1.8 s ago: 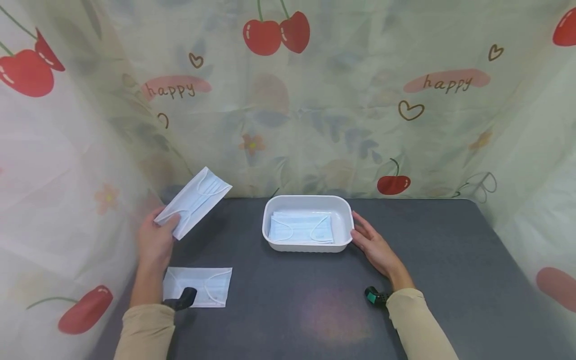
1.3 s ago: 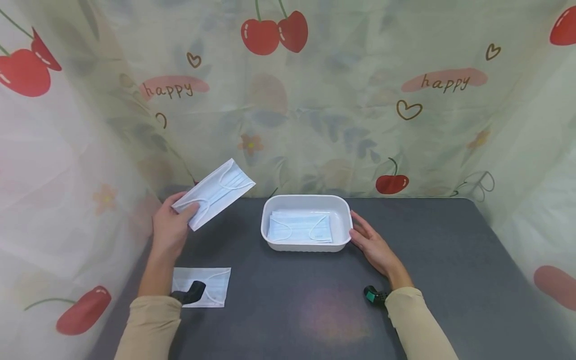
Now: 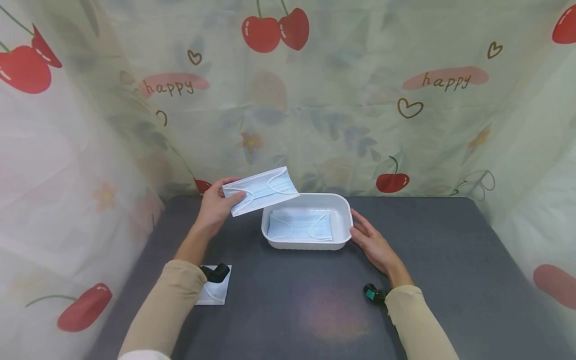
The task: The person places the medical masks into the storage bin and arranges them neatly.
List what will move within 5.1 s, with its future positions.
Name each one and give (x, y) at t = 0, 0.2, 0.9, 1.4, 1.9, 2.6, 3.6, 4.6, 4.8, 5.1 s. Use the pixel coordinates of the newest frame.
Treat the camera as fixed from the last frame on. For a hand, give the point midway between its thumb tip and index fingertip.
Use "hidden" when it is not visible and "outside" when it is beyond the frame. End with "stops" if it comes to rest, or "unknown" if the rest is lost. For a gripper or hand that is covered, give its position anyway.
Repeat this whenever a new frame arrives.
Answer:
light blue medical mask: (261, 190) (268, 193) (295, 204) (299, 213) (302, 220) (303, 223) stops
left hand: (246, 187) (253, 188) (280, 194) (285, 201) (289, 205) (287, 206) (278, 208) (256, 217) (248, 218) (237, 224)

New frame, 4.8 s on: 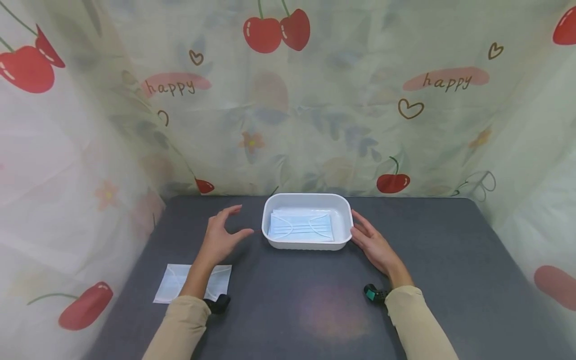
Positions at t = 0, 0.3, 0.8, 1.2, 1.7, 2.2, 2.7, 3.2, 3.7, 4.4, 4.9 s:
light blue medical mask: (190, 283) (190, 283) (190, 283) (190, 283) (190, 283) (193, 284) (193, 281) (198, 278) (202, 272) (203, 261) (206, 245)
left hand: (249, 218) (238, 224) (220, 236) (204, 244) (186, 252) (182, 258) (184, 257) (191, 261) (189, 248) (189, 245) (189, 234)

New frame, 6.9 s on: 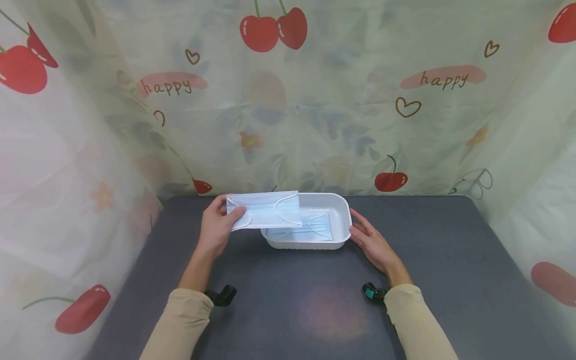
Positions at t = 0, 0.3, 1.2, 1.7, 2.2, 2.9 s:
light blue medical mask: (264, 210) (271, 206) (294, 209) (300, 216) (302, 220) hidden
left hand: (244, 202) (252, 197) (278, 195) (286, 201) (287, 204) unknown

